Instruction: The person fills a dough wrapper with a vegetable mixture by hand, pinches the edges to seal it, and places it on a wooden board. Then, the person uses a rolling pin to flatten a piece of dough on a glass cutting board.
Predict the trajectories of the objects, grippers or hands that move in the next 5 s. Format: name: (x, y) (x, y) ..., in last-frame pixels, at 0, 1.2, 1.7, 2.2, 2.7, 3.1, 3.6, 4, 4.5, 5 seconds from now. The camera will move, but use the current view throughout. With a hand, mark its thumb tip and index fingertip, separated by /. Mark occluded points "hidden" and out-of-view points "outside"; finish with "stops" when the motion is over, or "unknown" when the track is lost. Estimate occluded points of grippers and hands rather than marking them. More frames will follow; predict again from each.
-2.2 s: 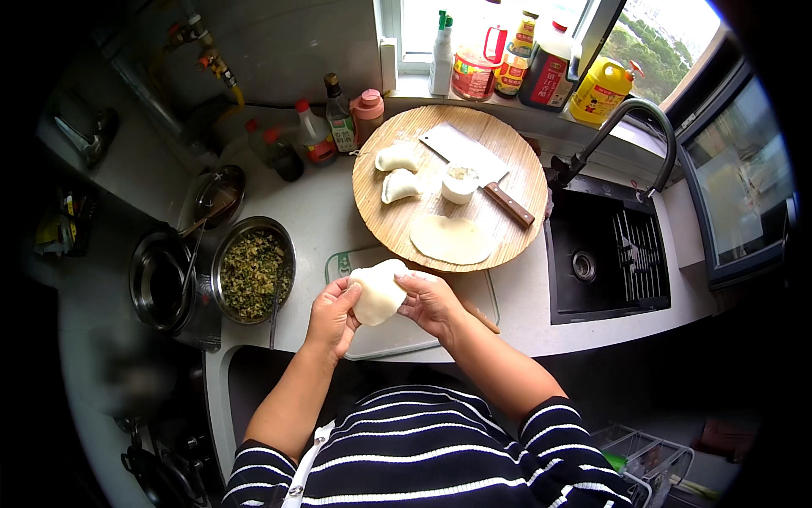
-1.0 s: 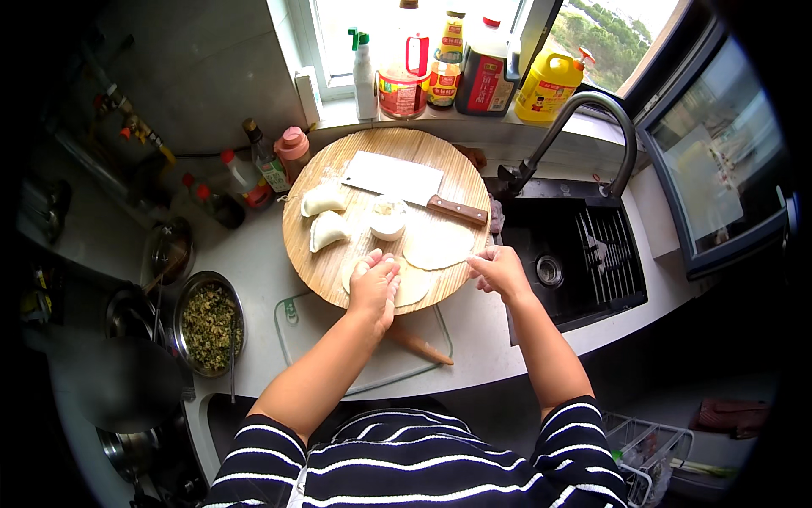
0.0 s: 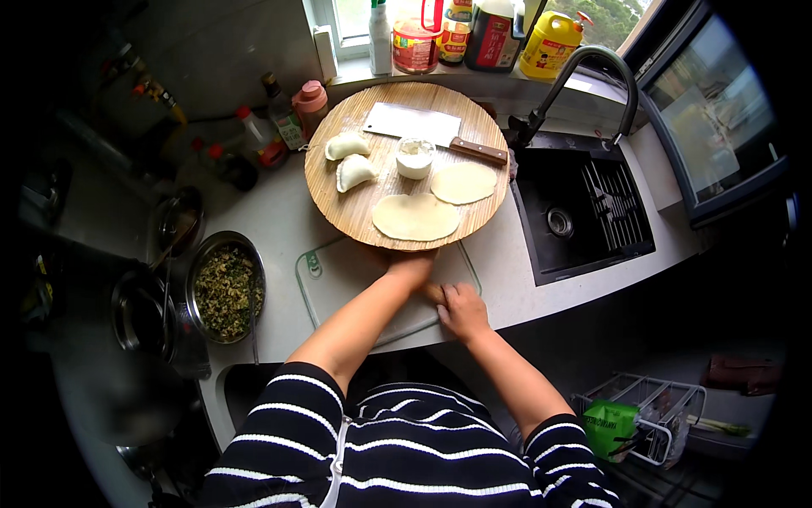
small round dough piece: hidden (357, 315) (351, 285) (357, 289) (363, 294) (378, 290) (372, 295) (374, 301) (371, 300) (367, 297)
wooden rolling pin: (434, 293) (453, 264) stops
left hand: (428, 265)/(427, 248) (366, 321)/(355, 304) (356, 296)/(350, 285) (359, 309)/(360, 286) (349, 303)/(348, 282) (376, 292)/(363, 281) (360, 312)/(356, 294) (371, 315)/(362, 301) (371, 316)/(360, 309) (368, 314)/(360, 290)
right hand: (439, 306)/(443, 288) (381, 326)/(375, 292) (392, 320)/(383, 289) (366, 328)/(364, 286) (363, 330)/(362, 283) (400, 300)/(395, 271) (399, 305)/(395, 285) (389, 309)/(388, 288) (392, 307)/(389, 293) (395, 308)/(395, 290)

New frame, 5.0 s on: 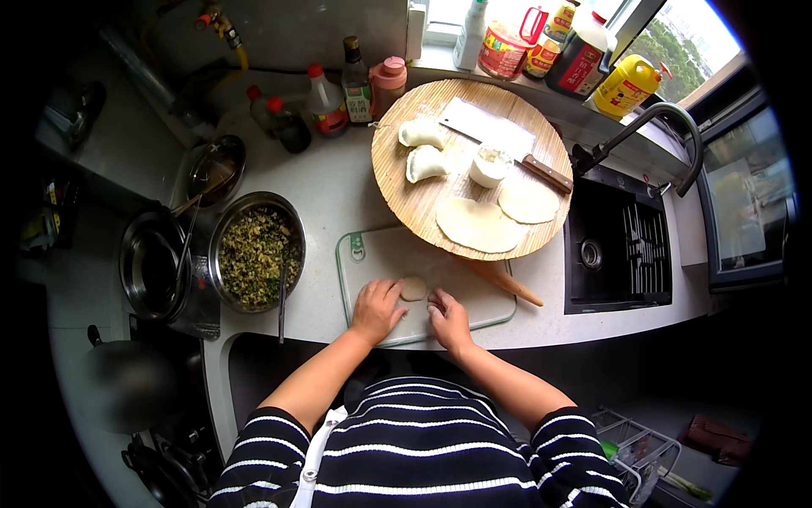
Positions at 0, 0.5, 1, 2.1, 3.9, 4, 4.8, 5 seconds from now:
wooden rolling pin: (500, 278) (500, 278) (500, 278) (500, 278) (418, 293) (418, 289) (418, 282) (416, 309)
left hand: (403, 308)/(402, 282) (396, 311)/(393, 283) (442, 303)/(430, 262) (382, 245)/(424, 251) (383, 291)/(364, 260) (384, 287)/(364, 256) (388, 272)/(370, 239) (382, 324)/(369, 289)
right hand: (430, 306)/(433, 288) (431, 299)/(433, 280) (457, 286)/(455, 272) (438, 297)/(442, 275) (422, 302)/(437, 264) (420, 298)/(438, 259) (423, 282)/(448, 248) (425, 331)/(435, 294)

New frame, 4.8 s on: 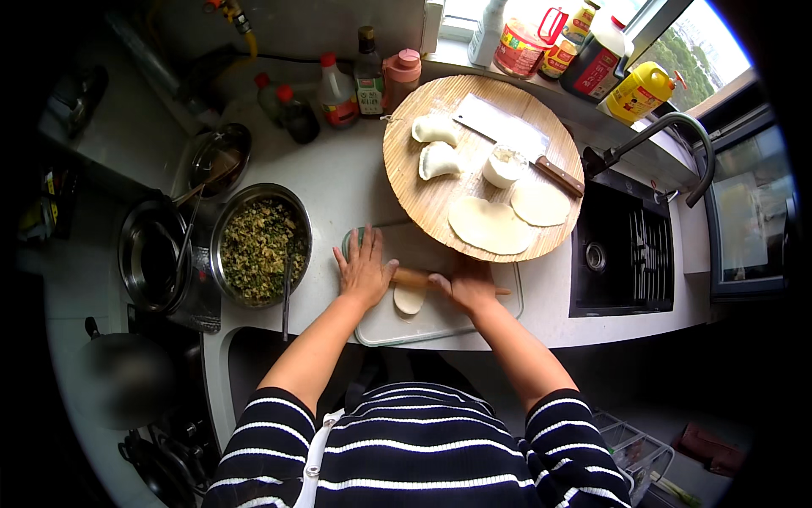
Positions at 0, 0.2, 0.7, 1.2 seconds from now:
wooden rolling pin: (426, 281) (423, 309) (472, 285) (429, 311)
left hand: (395, 269)/(378, 235) (387, 322)/(375, 285) (416, 307)/(424, 284) (391, 294)/(377, 261)
right hand: (430, 281)/(457, 247) (431, 330)/(443, 294) (479, 308)/(487, 284) (438, 317)/(453, 286)

